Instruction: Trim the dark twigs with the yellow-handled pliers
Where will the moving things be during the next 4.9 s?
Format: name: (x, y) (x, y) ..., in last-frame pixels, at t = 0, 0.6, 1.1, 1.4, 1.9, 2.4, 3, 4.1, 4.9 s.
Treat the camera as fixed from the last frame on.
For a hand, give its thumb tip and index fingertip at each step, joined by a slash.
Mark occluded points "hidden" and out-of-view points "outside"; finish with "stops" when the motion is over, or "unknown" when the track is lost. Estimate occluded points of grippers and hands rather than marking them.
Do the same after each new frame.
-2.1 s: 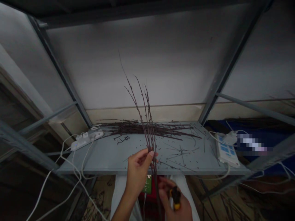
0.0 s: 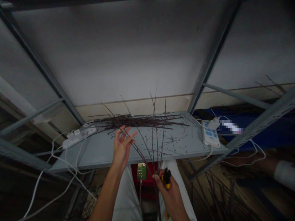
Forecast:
yellow-handled pliers: (167, 181) (168, 181) (170, 181) (170, 180) (169, 180) (167, 181) (169, 181) (177, 179) (184, 176)
left hand: (131, 134)/(124, 127) (156, 167)/(153, 164) (154, 165)/(151, 167) (151, 162)/(150, 160) (150, 159)/(149, 155) (147, 155)/(141, 148) (157, 160)/(145, 158) (156, 155)/(155, 153) (159, 159)/(157, 154)
right hand: (156, 176)/(158, 178) (156, 174)/(160, 177) (157, 175)/(161, 178) (158, 175)/(161, 178) (157, 175)/(160, 177) (156, 175)/(159, 179) (156, 175)/(161, 179) (164, 172)/(165, 172) (176, 176)/(175, 163)

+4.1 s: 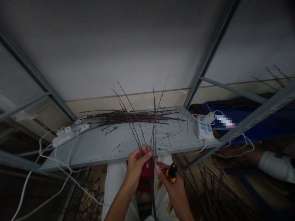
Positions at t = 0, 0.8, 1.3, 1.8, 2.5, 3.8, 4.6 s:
dark branching twig: (147, 144) (150, 143) (150, 142) (149, 143) (152, 145) (153, 136) (154, 138)
yellow-handled pliers: (172, 176) (179, 172) (166, 149) (164, 150) (166, 162) (168, 162) (169, 164)
left hand: (151, 152)/(150, 150) (154, 156)/(152, 151) (156, 158)/(155, 154) (154, 157)/(152, 154) (152, 157)/(153, 155) (151, 136)/(148, 137) (149, 134)/(146, 134)
right hand: (159, 169)/(160, 168) (171, 173)/(170, 160) (170, 152)/(162, 139) (170, 150)/(161, 141) (154, 164)/(156, 159) (156, 163)/(159, 165) (156, 165)/(159, 165)

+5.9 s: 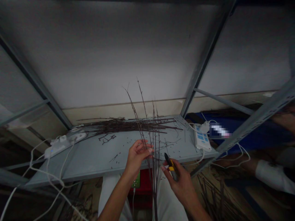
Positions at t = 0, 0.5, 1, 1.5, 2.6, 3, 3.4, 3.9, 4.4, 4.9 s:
dark branching twig: (152, 147) (153, 145) (153, 145) (152, 145) (150, 146) (151, 146) (151, 145) (151, 142) (150, 137) (151, 137)
yellow-handled pliers: (171, 168) (166, 145) (166, 144) (164, 142) (168, 144) (163, 131) (164, 124) (164, 122) (170, 124) (169, 127)
left hand: (151, 149)/(147, 143) (155, 150)/(151, 143) (157, 151)/(152, 144) (157, 153)/(153, 143) (153, 151)/(149, 143) (154, 152)/(151, 144) (155, 153)/(151, 145) (155, 149)/(154, 145) (155, 133)/(155, 135) (157, 134)/(156, 137)
right hand: (164, 167)/(166, 162) (171, 148)/(162, 139) (171, 144)/(161, 136) (170, 143)/(160, 133) (167, 144)/(162, 136) (153, 134)/(156, 132) (155, 127)/(156, 127) (154, 124)/(157, 125) (168, 127)/(166, 121) (174, 129)/(165, 120)

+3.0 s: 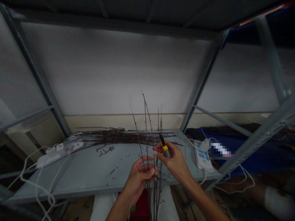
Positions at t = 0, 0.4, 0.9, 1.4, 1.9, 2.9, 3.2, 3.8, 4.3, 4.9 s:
dark branching twig: (152, 163) (152, 162) (153, 159) (152, 153) (153, 153) (154, 164) (157, 170) (155, 167) (155, 159) (156, 160)
yellow-handled pliers: (165, 148) (167, 141) (167, 138) (172, 141) (171, 143) (165, 147) (167, 146) (167, 146) (169, 145) (171, 148)
left hand: (156, 169)/(152, 160) (157, 171)/(152, 162) (157, 166)/(155, 162) (157, 149)/(156, 151) (159, 151)/(158, 154) (150, 165)/(146, 163) (153, 188)/(139, 175) (151, 178)/(149, 178) (155, 162)/(153, 160) (155, 156)/(155, 153)
right hand: (155, 151)/(158, 148) (157, 143)/(159, 143) (157, 140)/(159, 141) (170, 144)/(168, 138) (176, 146)/(167, 136) (155, 146)/(159, 147) (156, 145)/(161, 145) (155, 146)/(162, 146) (158, 146)/(163, 146) (160, 148)/(164, 148)

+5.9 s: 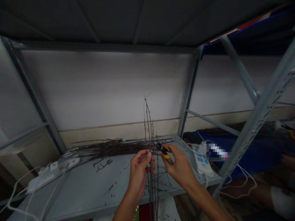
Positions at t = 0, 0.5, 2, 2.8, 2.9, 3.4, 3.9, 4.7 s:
dark branching twig: (152, 163) (153, 161) (149, 157) (151, 151) (151, 152) (150, 155) (149, 158) (158, 180)
yellow-handled pliers: (166, 154) (165, 151) (167, 135) (171, 133) (172, 134) (172, 136) (164, 158) (168, 170)
left hand: (150, 153)/(152, 152) (153, 153)/(154, 154) (150, 158)/(153, 156) (156, 141)/(156, 141) (157, 141)/(157, 142) (155, 143)/(155, 142) (150, 142)/(151, 141) (151, 190)/(159, 189)
right hand: (164, 155)/(162, 148) (170, 154)/(159, 143) (154, 136)/(160, 135) (173, 137)/(168, 130) (176, 137)/(170, 130) (167, 138)/(166, 135) (153, 159)/(155, 157) (155, 169)/(162, 169)

